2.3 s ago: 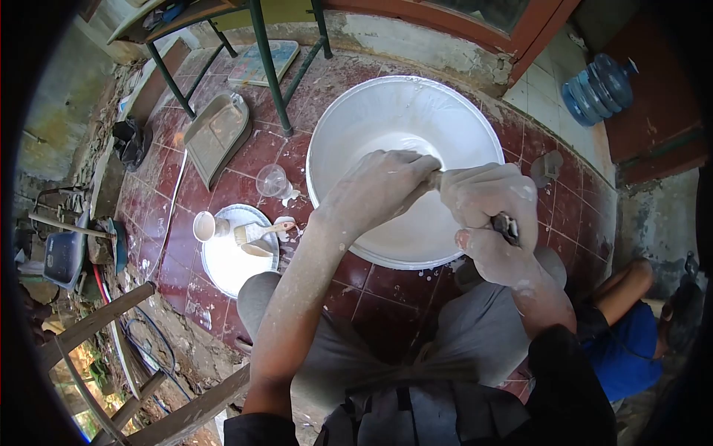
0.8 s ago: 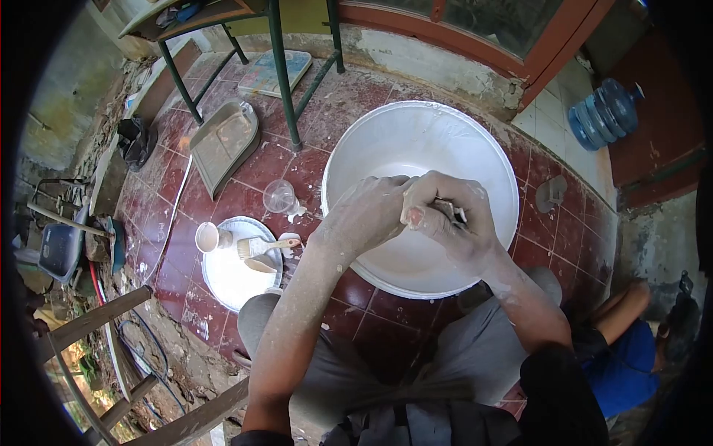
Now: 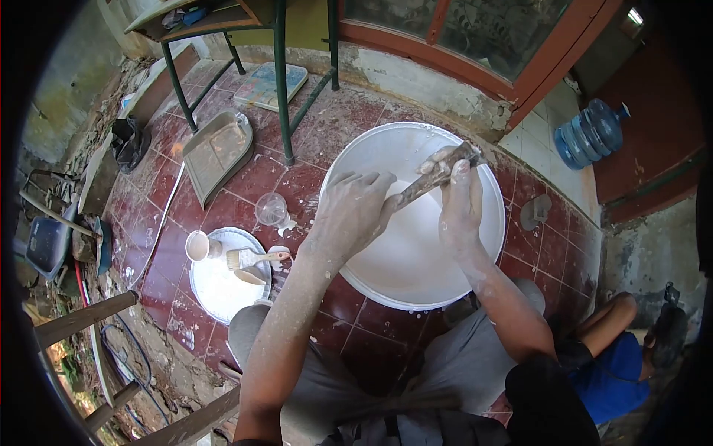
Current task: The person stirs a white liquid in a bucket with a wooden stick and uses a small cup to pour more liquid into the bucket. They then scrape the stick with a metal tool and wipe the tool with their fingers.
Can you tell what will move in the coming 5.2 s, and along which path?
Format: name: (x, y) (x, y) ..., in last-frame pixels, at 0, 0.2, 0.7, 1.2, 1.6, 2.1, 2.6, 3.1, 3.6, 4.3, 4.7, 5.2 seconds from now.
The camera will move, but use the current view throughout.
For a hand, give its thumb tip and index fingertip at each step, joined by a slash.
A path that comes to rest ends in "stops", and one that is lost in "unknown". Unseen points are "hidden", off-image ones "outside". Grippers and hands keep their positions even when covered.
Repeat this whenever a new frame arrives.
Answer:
paint-stained wooden stirring stick: (421, 186) (439, 195) (473, 211) (459, 199) (472, 228) (482, 207) (480, 225) (461, 230) (492, 212) (494, 214) (471, 233) (448, 234)
left hand: (389, 195)/(390, 183) (371, 179)/(375, 171) (364, 182)/(368, 170) (379, 184)/(377, 177) (382, 191)/(373, 187) (369, 179)/(367, 176) (338, 167)/(335, 156) (294, 163)/(290, 147) (301, 166)/(288, 146) (293, 178)/(282, 179) (309, 180)/(302, 173) (287, 200)/(290, 192)
right hand: (464, 163)/(436, 155) (500, 157)/(459, 165) (506, 158)/(493, 180) (551, 168)/(502, 187) (484, 150)/(491, 196) (540, 164)/(521, 196) (464, 162)/(476, 199) (494, 207)/(485, 235) (526, 147)/(522, 164) (542, 155)/(539, 178) (516, 174)/(516, 196) (507, 194)/(501, 225)

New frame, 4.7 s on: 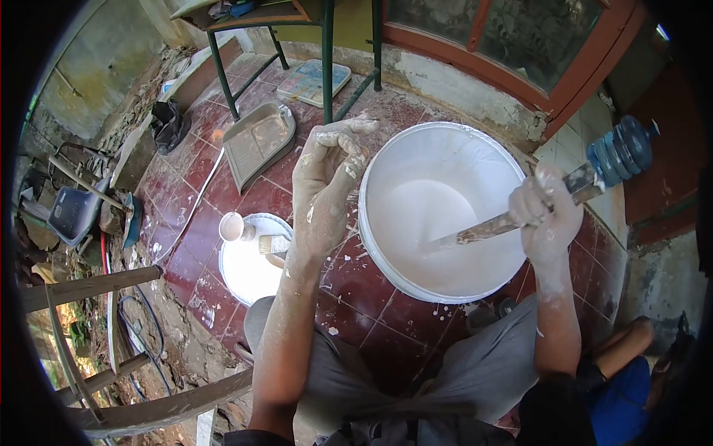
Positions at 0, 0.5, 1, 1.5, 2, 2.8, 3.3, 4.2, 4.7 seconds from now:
paint-stained wooden stirring stick: (504, 223) (483, 221) (508, 201) (516, 215) (496, 238) (482, 243) (509, 236) (486, 217) (487, 223)
left hand: (360, 157)/(354, 149) (337, 175)/(342, 166) (345, 182)/(349, 184) (363, 196)/(356, 197) (392, 149)/(394, 145) (476, 243)/(485, 181) (493, 245)/(490, 235) (464, 223)/(466, 213) (477, 232)/(477, 222)
right hand: (547, 169)/(546, 190) (538, 185)/(531, 216) (554, 157)/(543, 186) (524, 150)/(524, 179) (517, 163)/(529, 207) (464, 215)/(471, 232) (531, 238)/(522, 218) (515, 199)/(517, 231) (495, 192)/(491, 209)

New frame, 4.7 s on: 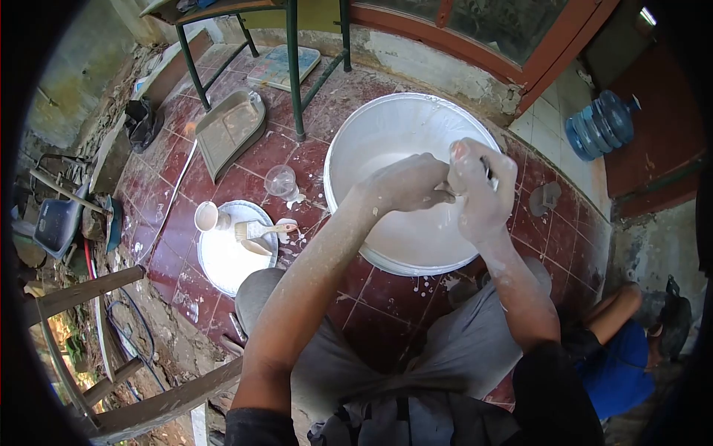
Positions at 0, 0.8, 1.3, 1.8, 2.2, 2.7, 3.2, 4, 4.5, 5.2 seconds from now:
paint-stained wooden stirring stick: (455, 187) (432, 193) (433, 197) (434, 194) (434, 186) (446, 194) (465, 208) (434, 195) (454, 199) (447, 207)
left hand: (447, 199)/(447, 190) (427, 202)/(420, 197) (426, 209)/(421, 201) (426, 206)/(425, 196) (422, 202)/(424, 195) (427, 206)/(425, 201) (441, 222)/(431, 215) (432, 209)/(420, 203) (441, 212)/(430, 208) (436, 208)/(433, 205)
right hand: (456, 150)/(455, 170) (465, 147)/(465, 169) (450, 176)/(468, 197) (450, 179)/(478, 193) (447, 192)/(480, 206) (478, 161)/(496, 181) (476, 168)/(503, 182) (454, 148)/(481, 164) (471, 159)/(495, 174) (475, 172)/(497, 186)

